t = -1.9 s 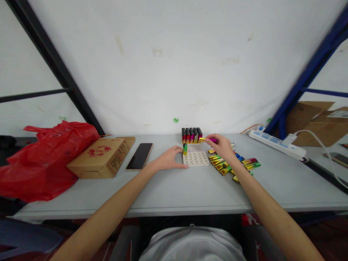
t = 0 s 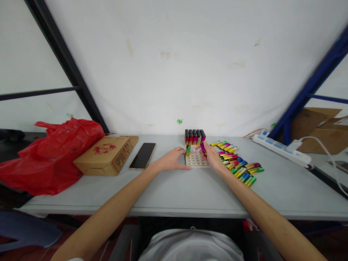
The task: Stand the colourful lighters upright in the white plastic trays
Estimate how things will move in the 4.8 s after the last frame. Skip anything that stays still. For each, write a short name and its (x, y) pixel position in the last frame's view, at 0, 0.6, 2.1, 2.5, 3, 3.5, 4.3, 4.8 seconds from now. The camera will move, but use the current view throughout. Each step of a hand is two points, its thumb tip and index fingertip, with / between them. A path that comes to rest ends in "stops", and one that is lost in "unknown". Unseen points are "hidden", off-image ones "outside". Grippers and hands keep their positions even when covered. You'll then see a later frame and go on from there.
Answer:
magenta and gold lighter: (203, 149) (195, 155) (189, 151) stops
magenta and gold lighter: hidden hidden (216, 152) (213, 141) (205, 138) (206, 146) (205, 152) (205, 152)
right hand: (203, 141)/(198, 151) (193, 149)/(196, 155) (213, 153)/(208, 151) (212, 140)/(217, 139) (206, 145)/(210, 139) (199, 148)/(201, 149) (203, 145)/(207, 157) (202, 143)/(204, 156)

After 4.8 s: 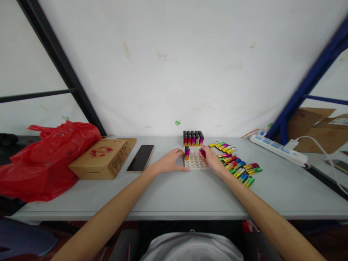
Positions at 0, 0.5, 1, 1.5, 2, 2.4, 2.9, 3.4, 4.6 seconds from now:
magenta and gold lighter: (203, 153) (195, 152) (191, 156) (187, 156) stops
silver and gold lighter: hidden hidden hidden (213, 147) (212, 146) (209, 148) (208, 147) (201, 148) (203, 152)
right hand: (200, 144)/(203, 158) (193, 152)/(195, 155) (189, 155)/(191, 156) (192, 152)/(194, 154) (212, 147)/(210, 143) (209, 148)/(209, 148) (205, 144)/(207, 146) (197, 145)/(201, 154) (197, 150)/(203, 158)

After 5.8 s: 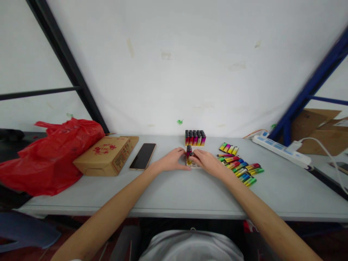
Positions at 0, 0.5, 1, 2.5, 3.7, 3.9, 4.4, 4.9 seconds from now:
white plastic tray: (196, 167) (196, 167) (196, 167) (196, 167) (196, 167) (196, 167) (196, 167) (200, 159)
green and gold lighter: hidden hidden (224, 148) (205, 148) (199, 158) (193, 158) stops
right hand: (190, 158)/(192, 159) (213, 148)/(211, 144) (219, 148)/(220, 144) (199, 146)/(202, 155) (194, 153)/(202, 160) (193, 155)/(199, 161) (189, 161)/(195, 164) (217, 149)/(221, 145)

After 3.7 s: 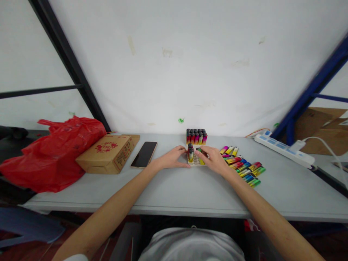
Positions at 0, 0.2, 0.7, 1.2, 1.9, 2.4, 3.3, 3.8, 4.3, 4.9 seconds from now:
white plastic tray: (197, 162) (197, 162) (197, 162) (202, 158) (201, 163) (201, 162) (201, 163) (201, 163) (202, 164) (204, 162)
green and gold lighter: (201, 157) (194, 157) (192, 157) (192, 158) (187, 157) stops
magenta and gold lighter: (223, 150) (223, 150) (223, 150) (224, 149) (216, 144) (213, 145) (206, 147) (199, 148) (195, 150) (195, 150)
right hand: (195, 151)/(203, 158) (194, 153)/(201, 160) (190, 160)/(196, 163) (218, 148)/(223, 144) (212, 144)/(214, 138) unknown

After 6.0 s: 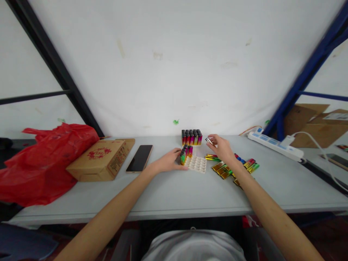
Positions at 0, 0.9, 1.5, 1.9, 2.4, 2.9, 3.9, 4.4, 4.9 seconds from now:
silver and gold lighter: (210, 141) (201, 151) (200, 146) (194, 156) (191, 154) stops
magenta and gold lighter: hidden (218, 156) (218, 156) (218, 156) (218, 156) (218, 156) (208, 142) (201, 153) (200, 154)
right hand: (207, 143)/(207, 139) (196, 150)/(203, 157) (196, 146)/(197, 151) (192, 150)/(196, 157) (190, 154)/(193, 157) (215, 142)/(214, 144) (208, 141)/(209, 141) (198, 144)/(199, 149) (197, 144)/(202, 158)

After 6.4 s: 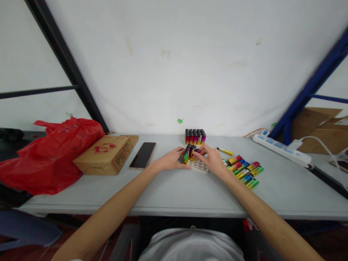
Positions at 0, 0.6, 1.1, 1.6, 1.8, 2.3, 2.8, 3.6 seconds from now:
green and gold lighter: hidden hidden (214, 159) (215, 147) (214, 148) (205, 151) (205, 152) (204, 148)
right hand: (193, 152)/(198, 154) (190, 154)/(195, 156) (215, 161)/(216, 159) (210, 145)/(213, 147) (211, 139)/(212, 147) (197, 146)/(205, 156) (197, 150)/(206, 158) (199, 149)/(198, 150)

